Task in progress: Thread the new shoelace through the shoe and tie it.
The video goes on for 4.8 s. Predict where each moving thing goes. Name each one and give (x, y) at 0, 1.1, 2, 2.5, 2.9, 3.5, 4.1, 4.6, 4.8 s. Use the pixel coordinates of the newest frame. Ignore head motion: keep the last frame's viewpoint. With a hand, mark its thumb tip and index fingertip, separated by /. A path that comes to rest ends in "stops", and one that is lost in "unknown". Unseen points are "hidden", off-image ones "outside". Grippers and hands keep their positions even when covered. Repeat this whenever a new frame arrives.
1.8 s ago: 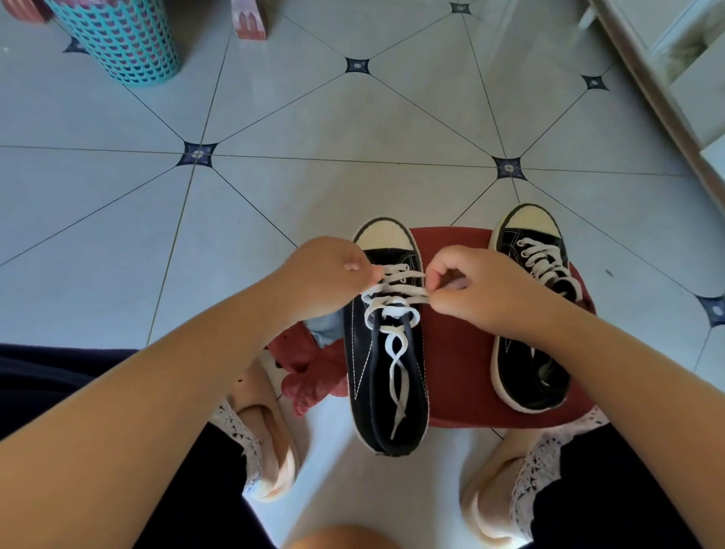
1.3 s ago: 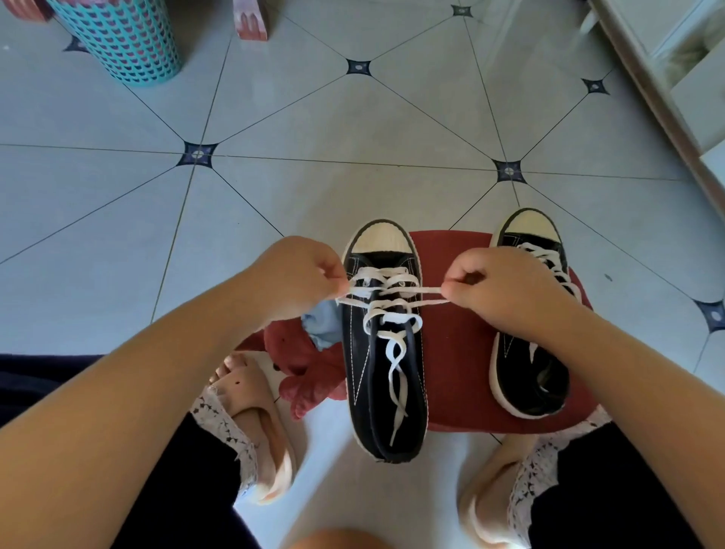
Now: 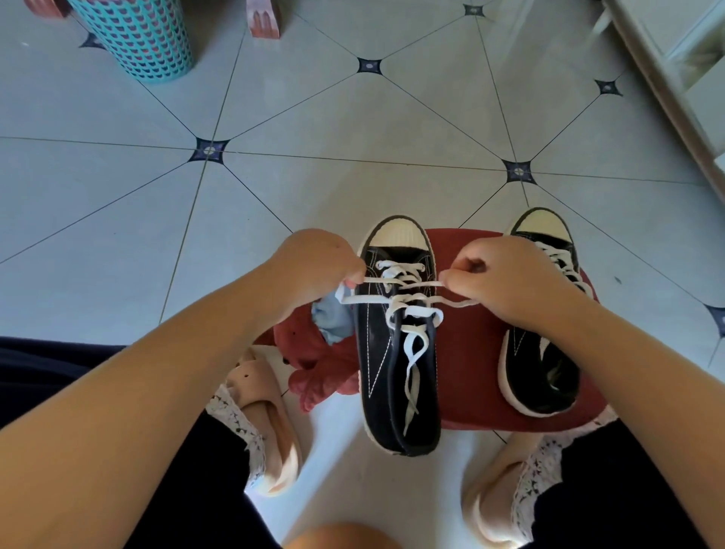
left hand: (351, 278)/(352, 281) (406, 272)/(399, 277) (394, 263)/(372, 286) (377, 279)/(366, 295) (390, 270)/(370, 292) (377, 272)/(368, 287) (355, 276)/(343, 295) (358, 282)/(357, 303) (352, 291)/(348, 307)
right hand: (435, 265)/(451, 278) (395, 285)/(402, 285) (418, 281)/(427, 301) (426, 278)/(431, 290) (440, 279)/(433, 286) (425, 295)/(422, 291) (473, 255)/(468, 265) (419, 270)/(433, 292) (425, 273)/(437, 290)

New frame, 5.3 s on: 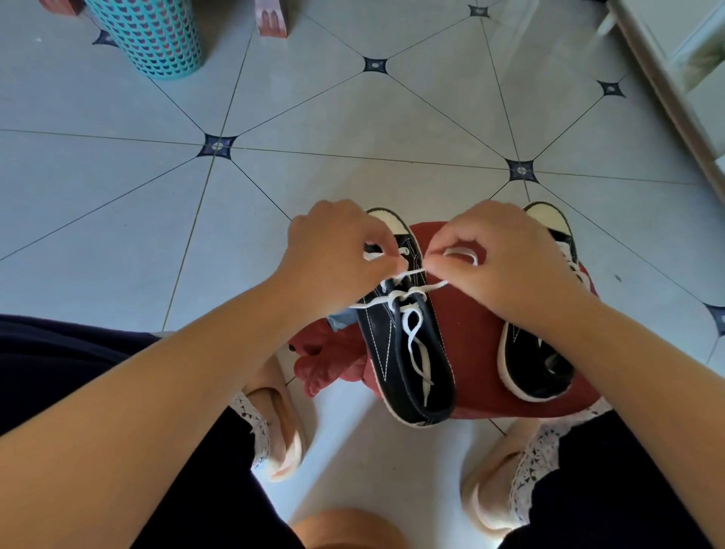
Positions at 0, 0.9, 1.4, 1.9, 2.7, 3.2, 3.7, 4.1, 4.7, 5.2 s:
left hand: (409, 252)/(399, 253) (414, 287)/(401, 292) (376, 274)/(380, 284) (406, 274)/(371, 295) (385, 272)/(379, 285) (395, 279)/(379, 293) (382, 280)/(377, 299) (378, 276)/(364, 286) (415, 317)/(400, 296) (397, 326)/(392, 309)
right hand: (416, 255)/(418, 261) (402, 291)/(408, 288) (418, 279)/(412, 286) (411, 283)/(409, 266) (430, 266)/(436, 286) (403, 276)/(410, 281) (444, 260)/(441, 271) (423, 275)/(429, 280) (419, 312)/(410, 301) (415, 310)/(417, 323)

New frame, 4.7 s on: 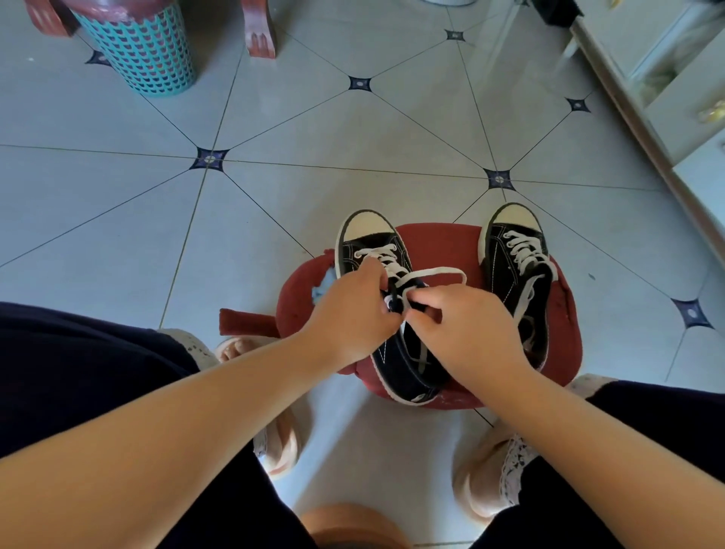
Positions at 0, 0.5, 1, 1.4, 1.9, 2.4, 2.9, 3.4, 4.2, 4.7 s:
white shoelace: (401, 282) (397, 281) (450, 254) (429, 289) (430, 304) (408, 281) (403, 281) (426, 295) (414, 296) (400, 306)
left hand: (402, 305)/(388, 286) (386, 313)/(381, 296) (385, 318)/(371, 302) (389, 310)/(376, 294) (403, 289)/(406, 265) (397, 291)/(406, 265) (399, 291)/(403, 269) (396, 296)/(401, 265) (431, 344)/(420, 268) (390, 302)/(399, 306)
right hand: (405, 299)/(398, 291) (402, 297)/(404, 308) (501, 266)/(476, 249) (467, 234)/(454, 236) (433, 263)/(430, 287) (404, 293)/(434, 316) (409, 307)/(399, 321) (432, 261)/(441, 277) (436, 280)/(415, 296) (414, 329)/(392, 320)

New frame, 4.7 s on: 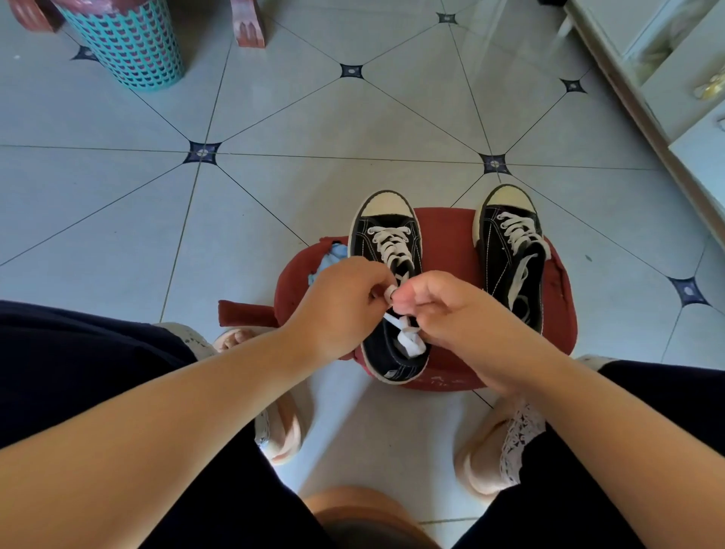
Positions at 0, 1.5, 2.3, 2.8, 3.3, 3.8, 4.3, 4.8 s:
black canvas sneaker: (390, 288) (392, 287) (423, 270) (423, 271) (425, 270) (420, 252) (482, 248) (507, 220)
black canvas sneaker: (512, 269) (512, 269) (493, 270) (502, 270) (496, 261) (486, 242) (573, 211) (565, 149)
white shoelace: (395, 289) (397, 276) (424, 246) (426, 248) (430, 240) (426, 222) (487, 203) (503, 185)
left hand: (386, 284)/(394, 289) (395, 305)/(386, 297) (410, 242)/(415, 231) (423, 257)/(431, 224) (428, 258)/(432, 218) (431, 239)/(435, 210) (417, 135)/(427, 137) (463, 143)/(470, 144)
right hand: (409, 310)/(387, 301) (417, 306)/(423, 297) (477, 255)/(489, 216) (492, 263)/(513, 232) (445, 266)/(475, 227) (463, 237)/(457, 215) (541, 211)/(521, 192) (540, 183)/(525, 170)

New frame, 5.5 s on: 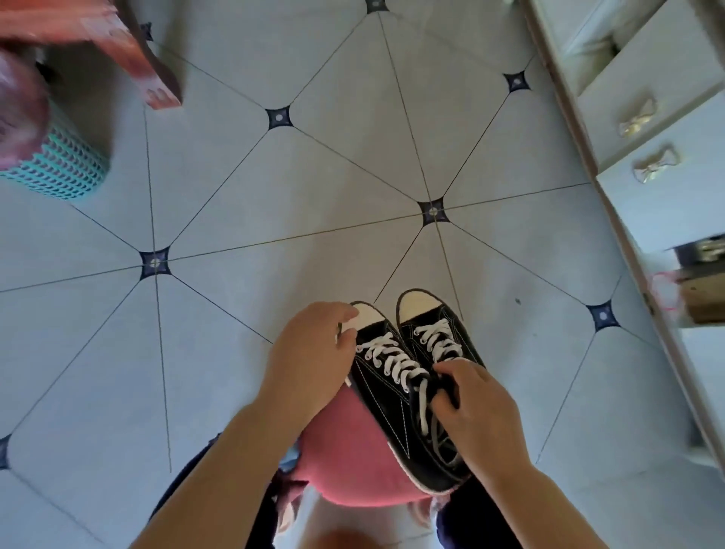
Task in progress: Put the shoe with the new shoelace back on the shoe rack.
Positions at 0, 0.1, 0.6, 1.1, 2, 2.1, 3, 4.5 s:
black canvas sneaker: (403, 398) (444, 415) hidden hidden hidden hidden hidden hidden
black canvas sneaker: (446, 369) (507, 380) hidden hidden hidden hidden hidden hidden
white shoelace: (398, 368) (437, 371) hidden hidden hidden hidden hidden hidden
left hand: (348, 320)/(358, 298) (374, 309)/(387, 282) unknown
right hand: (434, 380)/(430, 358) (489, 394)/(481, 360) unknown

